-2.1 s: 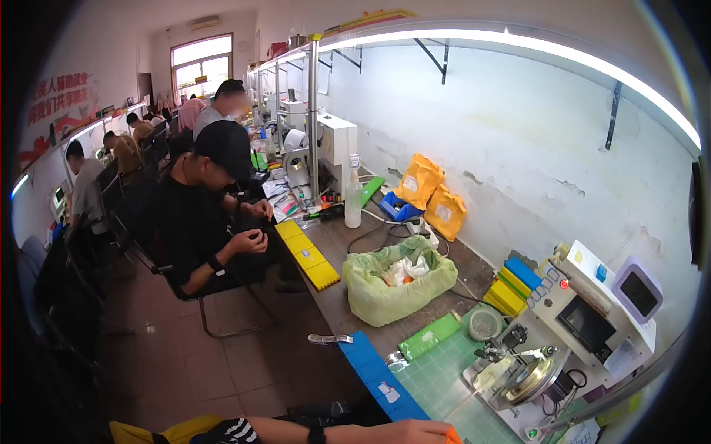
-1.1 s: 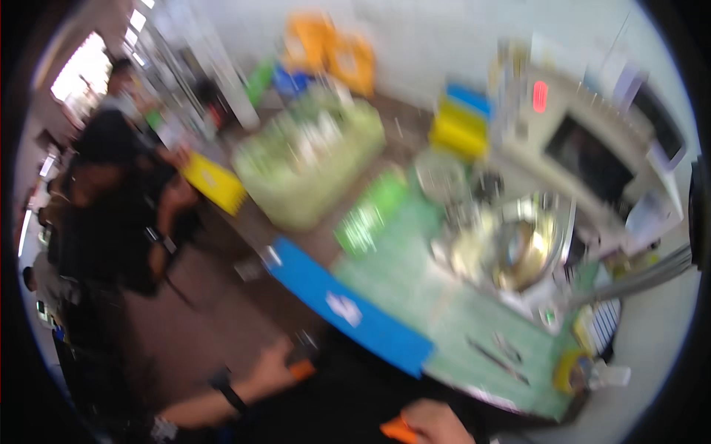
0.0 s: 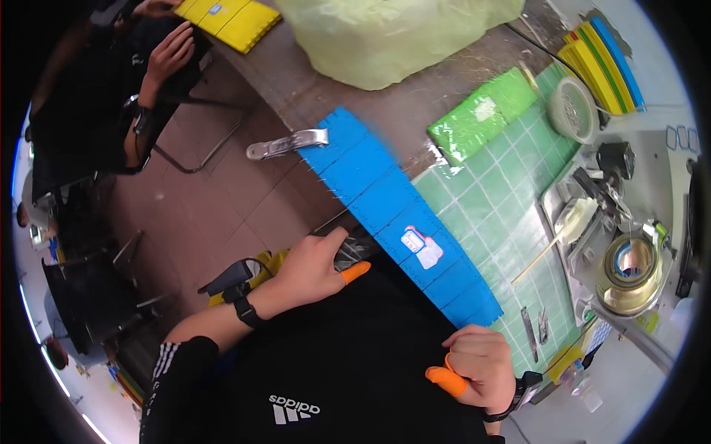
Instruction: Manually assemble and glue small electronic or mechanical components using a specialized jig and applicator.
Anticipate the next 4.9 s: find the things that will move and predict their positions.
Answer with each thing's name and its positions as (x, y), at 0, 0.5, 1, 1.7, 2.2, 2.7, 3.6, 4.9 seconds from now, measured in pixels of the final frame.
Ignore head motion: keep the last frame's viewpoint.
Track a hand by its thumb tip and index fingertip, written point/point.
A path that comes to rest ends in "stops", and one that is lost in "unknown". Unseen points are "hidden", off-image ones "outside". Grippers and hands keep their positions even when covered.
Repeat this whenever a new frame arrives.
left hand: (351, 270)/(345, 246) (271, 258)/(264, 232) (328, 414)/(329, 402) (245, 128)/(260, 135) (244, 126)/(259, 142) (235, 119)/(249, 126) (157, 119)/(167, 84) (598, 176)/(623, 148)
right hand: (420, 379)/(443, 370) (426, 400)/(447, 395) (457, 389)/(472, 378) (450, 326)/(492, 295) (446, 328)/(488, 298) (449, 313)/(488, 279) (478, 344)/(521, 318) (573, 232)/(580, 200)

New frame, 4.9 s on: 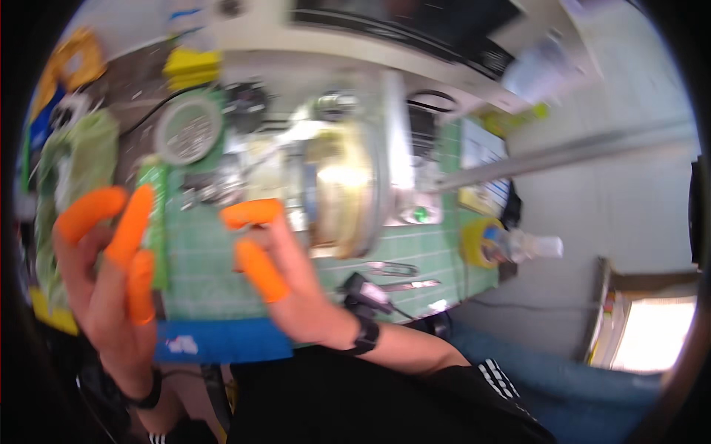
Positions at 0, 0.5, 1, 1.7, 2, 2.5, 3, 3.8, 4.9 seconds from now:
small white glue bottle: hidden hidden hidden hidden hidden hidden hidden (594, 311) (450, 189)
tiny metal ring with fine wire: hidden hidden (261, 180) (264, 178) (276, 172) hidden hidden hidden hidden
left hand: (147, 255)/(137, 204) (234, 205)/(237, 148) (229, 188)/(229, 157) (245, 217)/(239, 209) (253, 196)/(239, 179) (265, 250)/(254, 226) (211, 235)/(200, 229) (231, 237)/(221, 228) (268, 244)/(258, 245)
right hand: (233, 255)/(232, 210) (283, 201)/(279, 177) (279, 178)/(271, 169) (287, 181)/(279, 167) (286, 183)/(280, 168) (280, 234)/(274, 201) (423, 345)/(417, 342) (604, 317)/(611, 286) (527, 186)/(459, 128)

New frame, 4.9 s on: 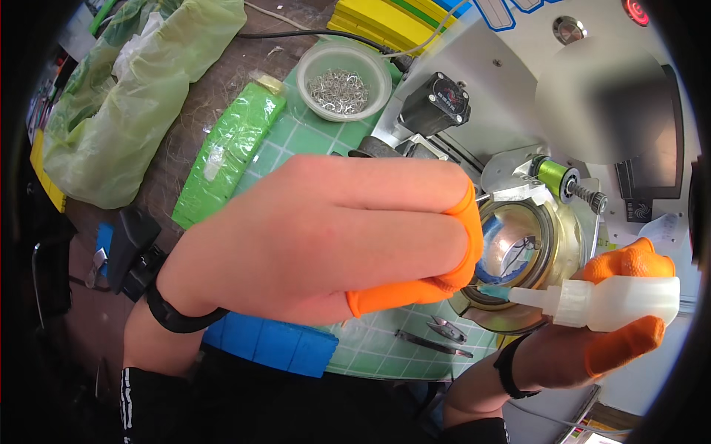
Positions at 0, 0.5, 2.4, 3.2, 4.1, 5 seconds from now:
metal tweezers: (433, 344) (433, 344) (431, 342) (449, 364) (566, 355) (550, 357)
left hand: (437, 284)/(429, 282) (437, 287)/(422, 280) (426, 260)/(434, 246) (406, 263)/(407, 258) (424, 280)/(423, 275) (415, 280)/(425, 270)
right hand: (660, 324)/(622, 257) (660, 327)/(623, 259) (455, 360)/(462, 351) (447, 377)/(456, 366) (520, 317)/(566, 270) (510, 334)/(543, 291)

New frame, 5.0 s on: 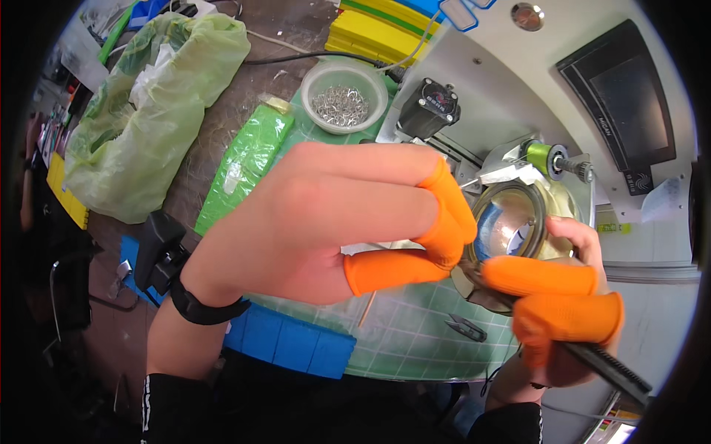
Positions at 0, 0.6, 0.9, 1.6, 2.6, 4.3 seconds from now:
metal tweezers: (564, 336) (446, 345) stops
left hand: (422, 268)/(428, 254) (411, 250)/(416, 239) (436, 289)/(453, 286) unknown
right hand: (522, 317)/(552, 274) (452, 353)/(465, 335) (555, 276)/(575, 274) (577, 320)/(589, 308) outside/(332, 441) (299, 367)/(279, 328)

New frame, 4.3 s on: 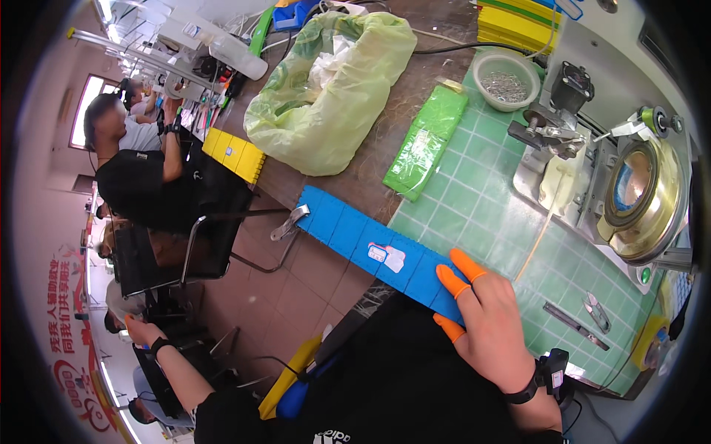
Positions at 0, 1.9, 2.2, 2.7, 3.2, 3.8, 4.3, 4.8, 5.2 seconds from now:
left hand: (126, 312)/(125, 310) (522, 400)/(539, 383) (598, 363)/(603, 346) (598, 346)/(597, 343) (607, 341)/(606, 335) (596, 351)/(591, 361) (471, 391)/(480, 306) (521, 410)/(532, 392) (520, 402)/(532, 388)
right hand: (448, 321)/(447, 273) (481, 326)/(479, 282) (402, 407)/(424, 333) (382, 403)/(391, 315) (374, 396)/(389, 318) (367, 389)/(376, 334) (434, 402)/(445, 384) (496, 400)/(522, 394) (482, 357)/(504, 344)

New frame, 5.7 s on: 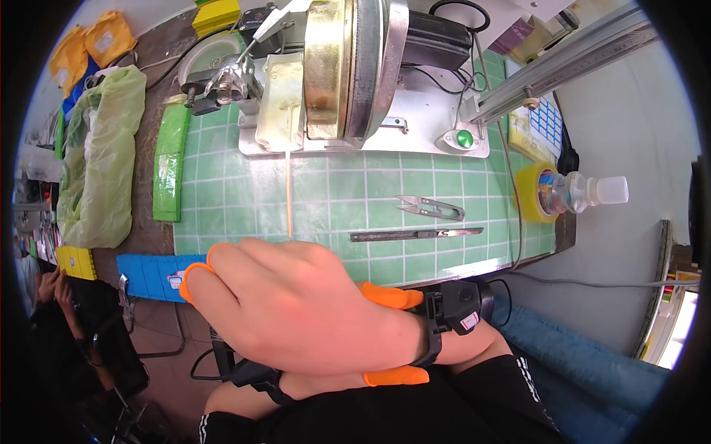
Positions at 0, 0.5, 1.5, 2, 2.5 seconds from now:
left hand: (382, 358)/(401, 330) (385, 350)/(398, 320) (383, 373)/(383, 349) (334, 369)/(357, 309) (382, 328)/(385, 295)
right hand: (228, 296)/(227, 292) (221, 346)/(238, 334) (548, 388)/(515, 350) (363, 315)/(349, 280) (380, 275)/(361, 243)

